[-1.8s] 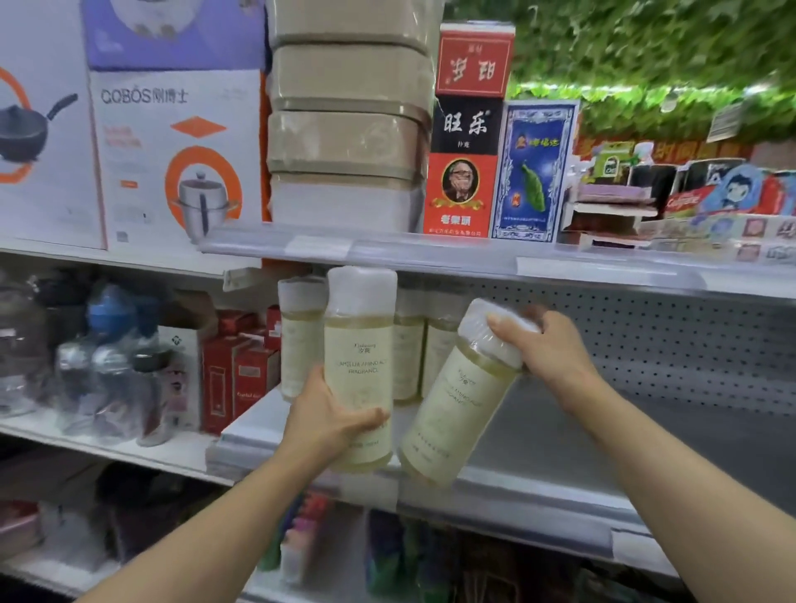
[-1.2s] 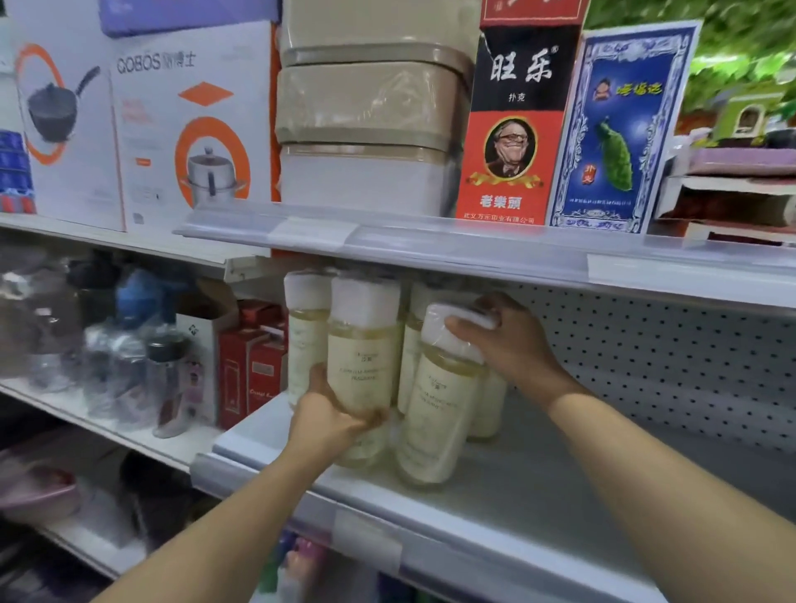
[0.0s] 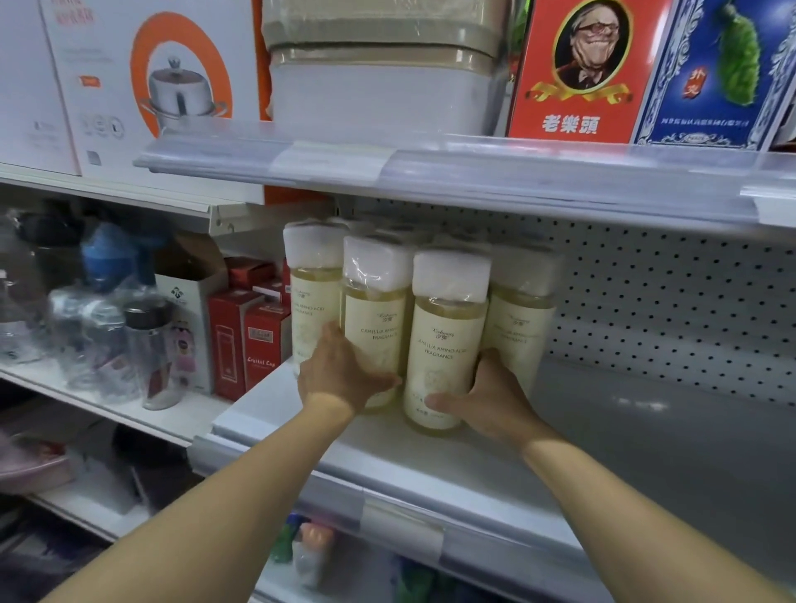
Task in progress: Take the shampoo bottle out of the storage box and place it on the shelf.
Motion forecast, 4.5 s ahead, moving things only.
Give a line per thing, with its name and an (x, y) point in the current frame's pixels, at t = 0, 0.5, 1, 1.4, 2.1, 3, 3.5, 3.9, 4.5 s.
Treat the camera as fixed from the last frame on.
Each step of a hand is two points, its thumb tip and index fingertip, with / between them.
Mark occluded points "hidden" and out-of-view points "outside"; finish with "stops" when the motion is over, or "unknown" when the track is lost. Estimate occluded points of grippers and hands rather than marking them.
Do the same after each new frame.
left hand: (400, 377)/(344, 340) (331, 408)/(293, 366) (240, 534)/(216, 471) outside outside outside outside outside outside
right hand: (425, 398)/(462, 360) (423, 429)/(465, 380) (316, 602)/(370, 499) outside outside outside outside outside outside

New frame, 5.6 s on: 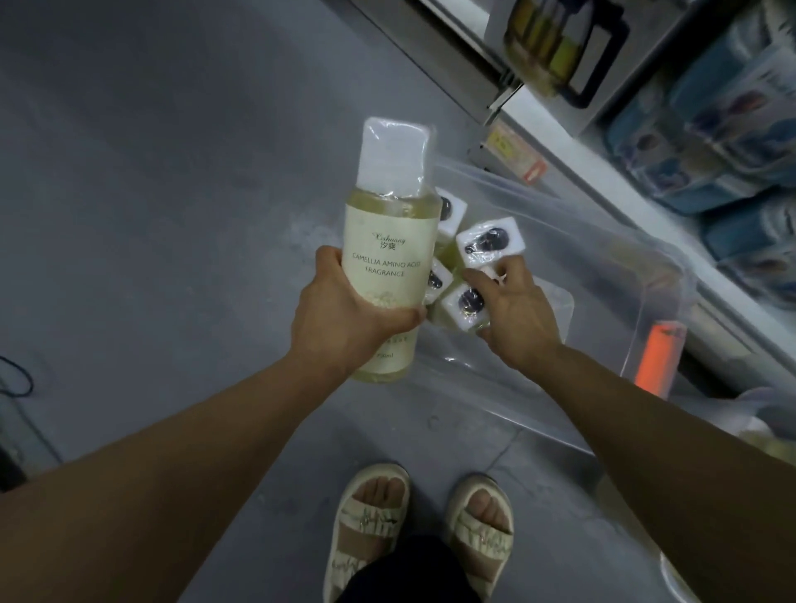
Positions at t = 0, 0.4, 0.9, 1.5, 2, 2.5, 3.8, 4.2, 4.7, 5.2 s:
pale yellow shampoo bottle with white cap: (389, 252) (425, 270) (453, 271) (468, 285) (482, 291) (500, 287) hidden hidden hidden hidden
pale yellow shampoo bottle with white cap: (465, 305) (509, 321) (531, 314) (542, 299) (541, 309) (551, 292) hidden hidden hidden hidden
left hand: (424, 307)/(358, 255) (452, 323)/(389, 270) (472, 320)/(416, 267) (481, 334)/(425, 277) (498, 341)/(437, 276) (506, 337)/(453, 274) unknown
right hand: (483, 330)/(468, 274) (524, 330)/(546, 294) (550, 312)/(586, 288) (546, 286)/(599, 289) (522, 349)/(590, 273) (557, 280)/(601, 261) unknown

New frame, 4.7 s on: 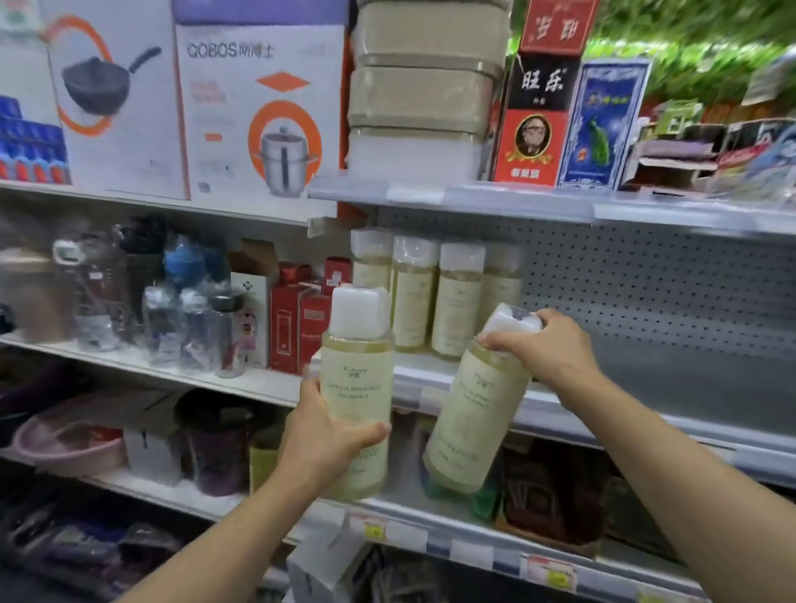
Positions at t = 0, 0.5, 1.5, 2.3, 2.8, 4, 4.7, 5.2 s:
pale yellow shampoo bottle with white cap: (356, 388) (405, 316) (382, 303) (358, 308) (366, 304) (362, 301) (362, 301) hidden
pale yellow shampoo bottle with white cap: (479, 400) (518, 322) (502, 311) (503, 312) (503, 312) (503, 312) (503, 312) hidden
left hand: (387, 425)/(339, 381) (443, 334)/(398, 303) (413, 318)/(377, 293) (378, 322)/(347, 298) (382, 322)/(354, 296) (335, 398)/(324, 352) outside/(294, 562) outside
right hand: (478, 337)/(514, 325) (523, 262)/(551, 272) (490, 271)/(515, 255) (408, 305)/(435, 271) (405, 328)/(430, 291) (378, 398)/(399, 346) (374, 599)/(383, 534) outside

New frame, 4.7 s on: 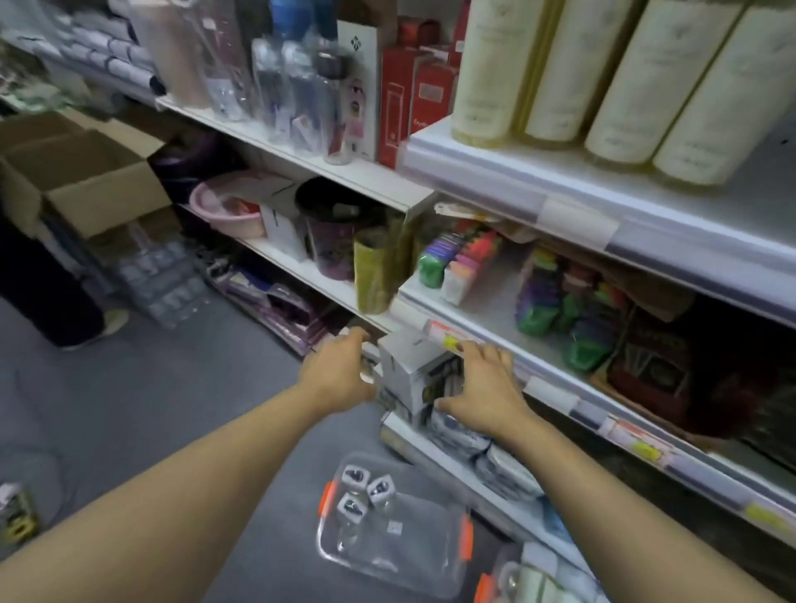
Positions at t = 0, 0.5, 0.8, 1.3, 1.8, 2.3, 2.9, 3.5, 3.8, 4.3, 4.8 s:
pale yellow shampoo bottle with white cap: (381, 492) (381, 492) (381, 492) (381, 492) (378, 490) (394, 495) (381, 478) (361, 488) (355, 484) (318, 492) (310, 496)
left hand: (376, 386)/(365, 337) (339, 491)/(332, 449) (339, 510)/(333, 472) (357, 510)/(352, 483) (361, 503)/(357, 474) (376, 510)/(371, 476) (378, 517)/(363, 474) (367, 511)/(367, 486) (367, 513)/(348, 475) (330, 515)/(308, 493) (323, 517)/(300, 497)
right hand: (431, 393)/(456, 344) (390, 494)/(411, 449) (388, 516)/(403, 477) (387, 505)/(394, 470) (379, 502)/(382, 478) (406, 488)/(412, 477) (386, 456)/(395, 457) (365, 457)/(364, 434) (355, 447)/(370, 438) (354, 499)/(362, 475) (340, 526)/(354, 492)

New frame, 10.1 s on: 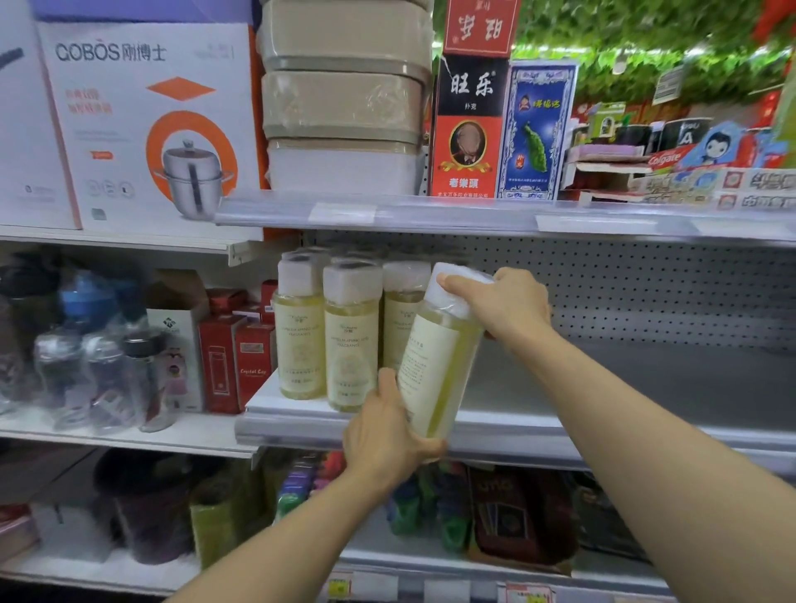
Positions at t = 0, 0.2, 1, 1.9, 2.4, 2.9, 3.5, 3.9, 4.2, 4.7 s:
pale yellow shampoo bottle with white cap: (439, 354) (425, 353) (428, 334) (419, 342) (409, 338) (417, 336) (417, 336) hidden hidden hidden
left hand: (449, 438)/(402, 387) (435, 431)/(399, 376) (433, 429)/(398, 373) (343, 428)/(331, 390) (341, 446)/(328, 408) (311, 546)/(295, 506) outside outside outside outside
right hand: (437, 271)/(474, 292) (444, 322)/(460, 304) (388, 363)/(442, 320) (387, 360)/(442, 321) (393, 382)/(437, 336) (363, 519)/(383, 442) outside outside outside outside

